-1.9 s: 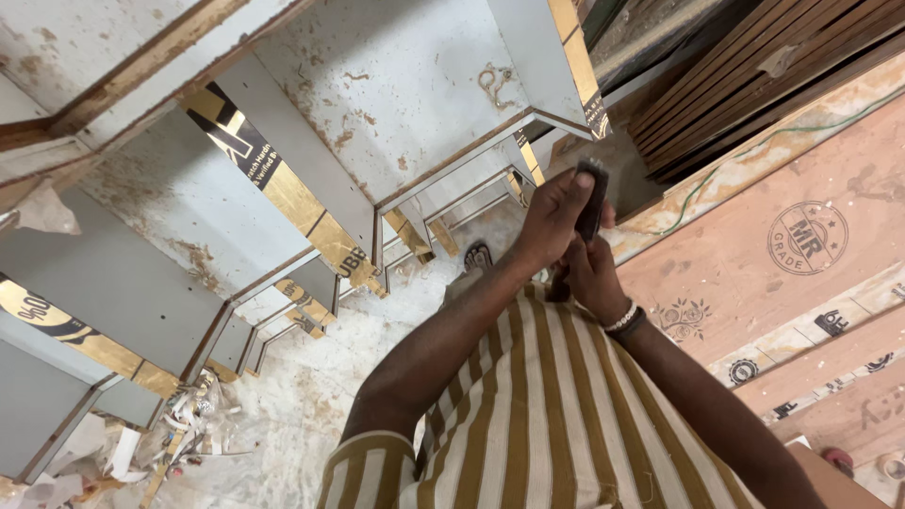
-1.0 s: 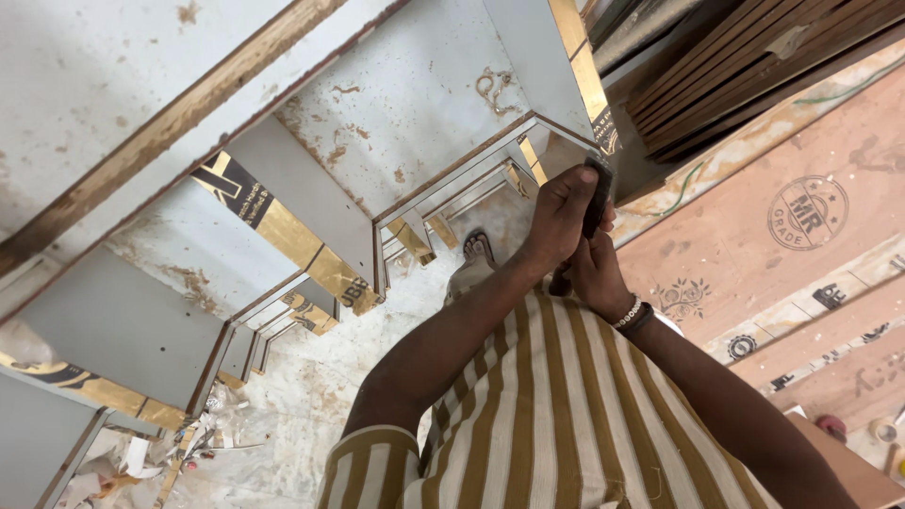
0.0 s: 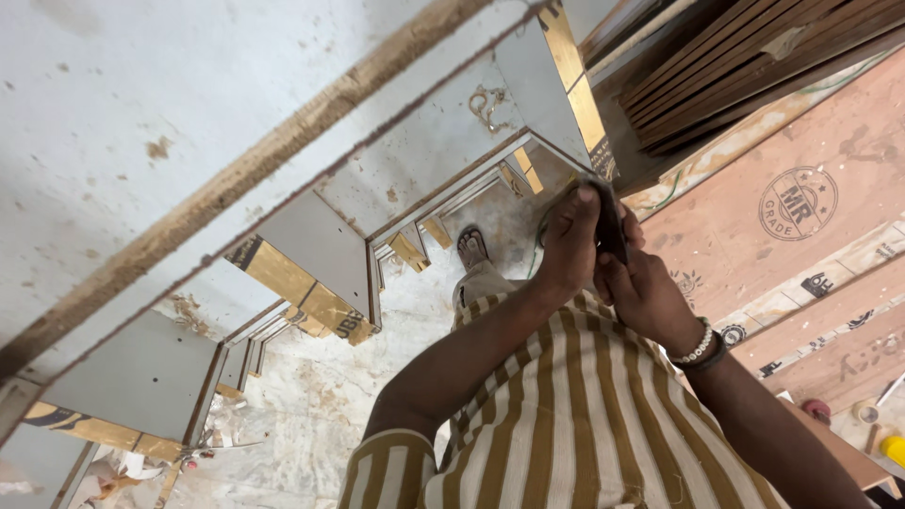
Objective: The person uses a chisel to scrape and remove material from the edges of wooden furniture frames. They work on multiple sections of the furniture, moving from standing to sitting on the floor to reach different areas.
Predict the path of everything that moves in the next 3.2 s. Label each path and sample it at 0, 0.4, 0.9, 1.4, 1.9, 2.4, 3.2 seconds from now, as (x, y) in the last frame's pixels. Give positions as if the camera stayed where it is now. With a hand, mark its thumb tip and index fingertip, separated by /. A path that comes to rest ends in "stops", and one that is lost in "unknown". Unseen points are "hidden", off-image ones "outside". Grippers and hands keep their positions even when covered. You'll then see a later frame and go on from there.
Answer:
wood-handled chisel: (612, 243) (622, 241) (600, 233) (682, 276) (815, 311) (740, 184) (714, 197)
left hand: (582, 190)/(616, 215) (588, 189)/(628, 221) (553, 180)/(600, 209) (557, 206)/(601, 226) (645, 289)/(657, 281) (696, 232)/(652, 180) (683, 228)/(643, 176)
right hand: (606, 256)/(606, 280) (621, 258)/(632, 220) (605, 256)/(610, 271) (818, 443)/(815, 357) outside outside/(847, 157) (850, 171)/(778, 208)

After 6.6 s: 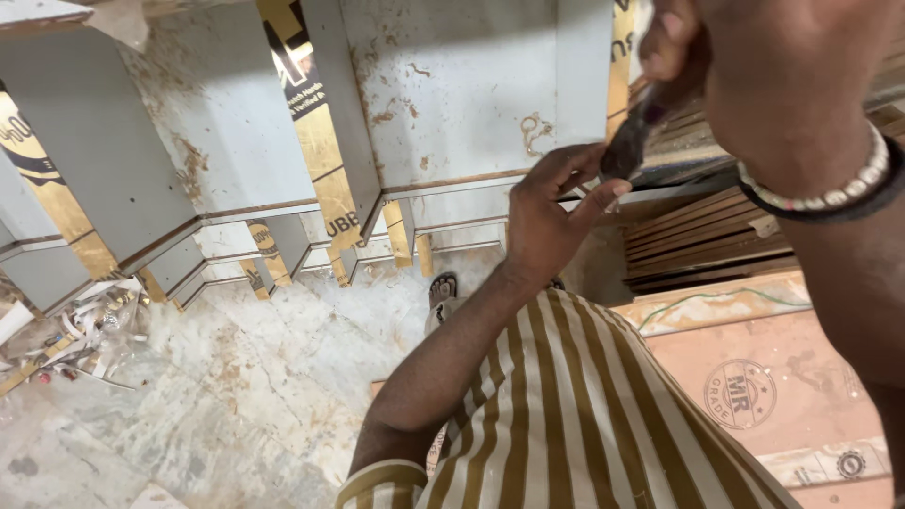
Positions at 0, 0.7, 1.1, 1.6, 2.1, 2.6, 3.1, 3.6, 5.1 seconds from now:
wood-handled chisel: (651, 107) (646, 103) (673, 96) (827, 268) (788, 305) (757, 335) (759, 343) (765, 352) (775, 290)
left hand: (623, 185)/(599, 143) (618, 179)/(596, 140) (613, 184)/(592, 140) (637, 235)/(585, 157) (614, 236)/(589, 176) (604, 195)/(586, 203) (591, 199)/(585, 194) (605, 186)/(590, 191) (624, 147)/(589, 93)
right hand: outside/(693, 23) outside/(680, 35) outside/(711, 52) (880, 223)/(849, 248) unknown

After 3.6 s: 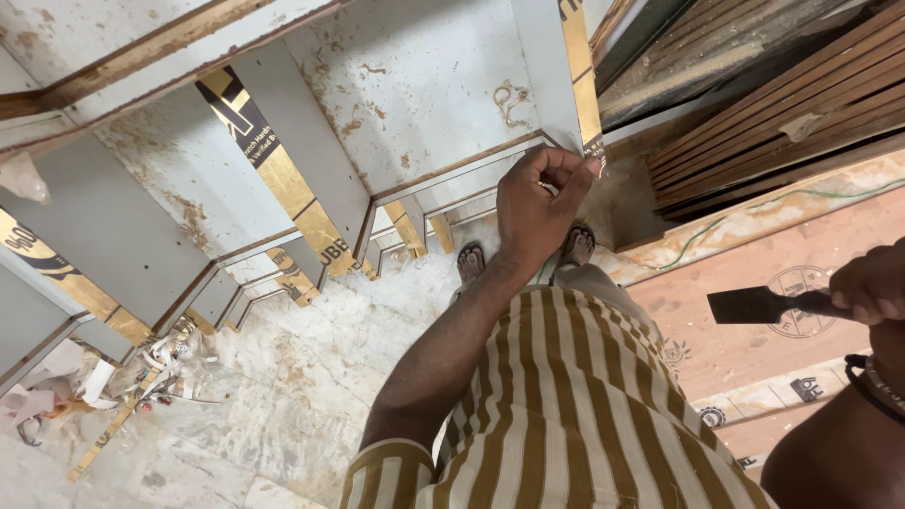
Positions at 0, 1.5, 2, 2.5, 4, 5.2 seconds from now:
wood-handled chisel: (809, 301) (808, 245) (720, 275) (576, 274) (533, 309) (523, 331)
left hand: (594, 167)/(579, 174) (609, 118)/(556, 68) (627, 235)/(622, 232) (572, 256)/(583, 258) (527, 303)/(532, 291) (528, 339)/(511, 310)
right hand: (888, 296)/(887, 320) (861, 212)/(845, 231) (710, 288)/(714, 266) (634, 221)/(623, 203) (621, 64)/(613, 66) (617, 75)/(612, 61)

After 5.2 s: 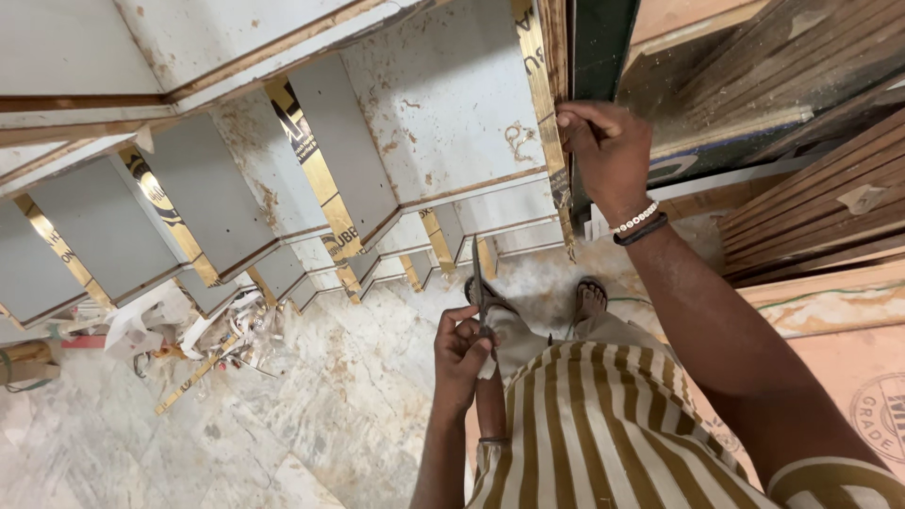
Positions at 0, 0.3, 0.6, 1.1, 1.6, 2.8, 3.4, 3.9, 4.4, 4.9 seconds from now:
wood-handled chisel: (484, 334) (512, 314) (505, 313) (493, 312) (498, 308) (510, 308) (514, 318) (514, 318) (500, 321) (483, 322)
small white scrap of tape: hidden hidden hidden hidden hidden (625, 176) hidden hidden (583, 159) (623, 190)
left hand: (487, 342)/(477, 313) (512, 322)/(507, 291) (506, 323)/(498, 292) (495, 319)/(486, 291) (500, 316)/(490, 288) (513, 314)/(504, 287) (517, 322)/(505, 296) (516, 324)/(505, 296) (503, 328)/(489, 301) (485, 327)/(474, 302)
right hand: (567, 116)/(561, 105) (564, 116)/(561, 109) (562, 123)/(560, 115) (570, 121)/(568, 115) (567, 122)/(568, 115) (628, 171)/(619, 168) (581, 148)/(572, 137) (573, 154)/(567, 152) (598, 155)/(589, 164) (613, 191)/(625, 192)

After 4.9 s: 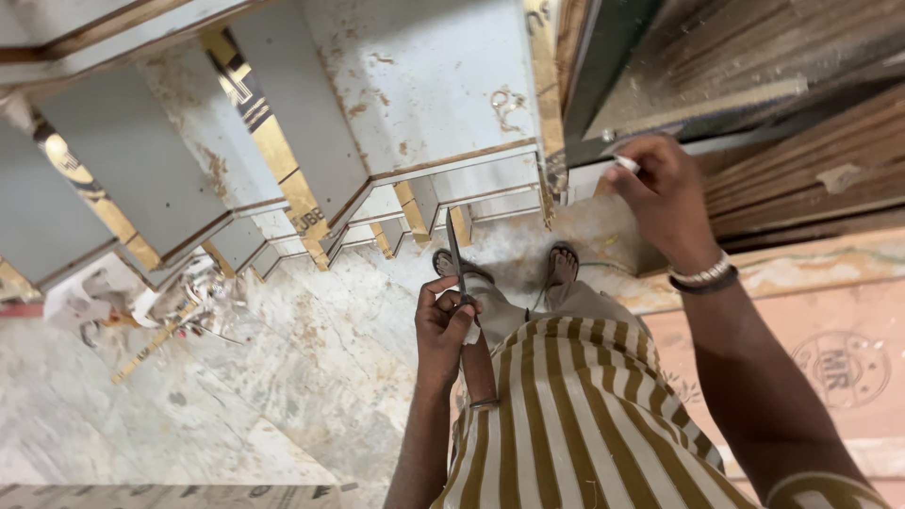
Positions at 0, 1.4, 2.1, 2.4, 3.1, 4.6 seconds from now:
small white scrap of tape: (625, 164) (590, 106) (587, 83) (626, 175) hidden hidden
right hand: (614, 165)/(627, 167) (567, 97)/(563, 94) (613, 101)/(611, 114) (646, 145)/(641, 170) (531, 210)/(568, 141) (545, 109)/(571, 93)

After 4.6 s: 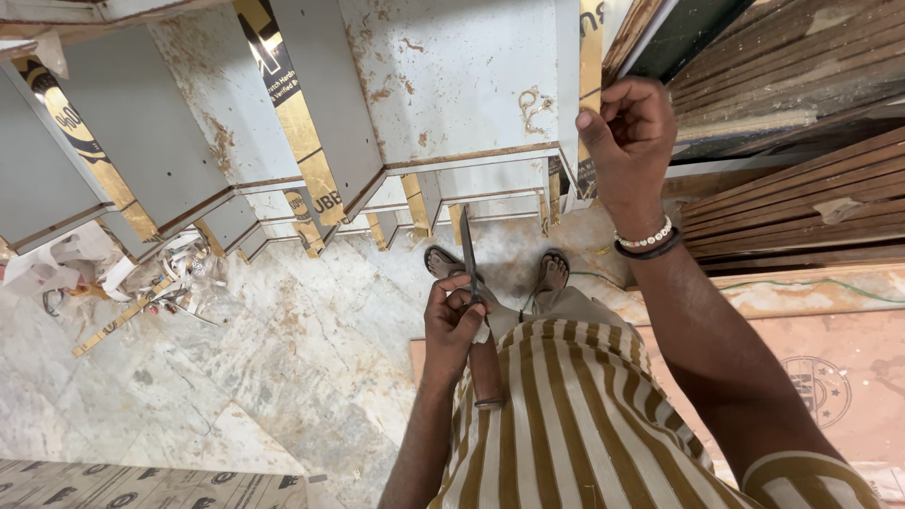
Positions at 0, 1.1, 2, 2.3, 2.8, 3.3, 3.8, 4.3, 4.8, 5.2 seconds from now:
wood-handled chisel: (477, 301) (580, 297) (679, 282) (677, 282) (639, 299) (650, 292) (634, 286) (634, 270) (641, 270) (644, 268)
left hand: (480, 308)/(468, 280) (594, 313)/(570, 277) (585, 182)/(595, 178) (589, 189)/(596, 176) (591, 235)/(580, 235) (642, 239)/(609, 270) (632, 230)/(598, 258) (633, 221)/(602, 248) (644, 222)/(606, 250) (645, 218)/(608, 242)
right hand: (578, 112)/(605, 98) (578, 315)/(563, 292) (671, 273)/(669, 225) (676, 272)/(671, 220) (632, 296)/(619, 245) (642, 303)/(623, 255) (627, 295)/(614, 246) (630, 284)/(618, 232) (634, 287)/(620, 237) (633, 277)/(623, 226)

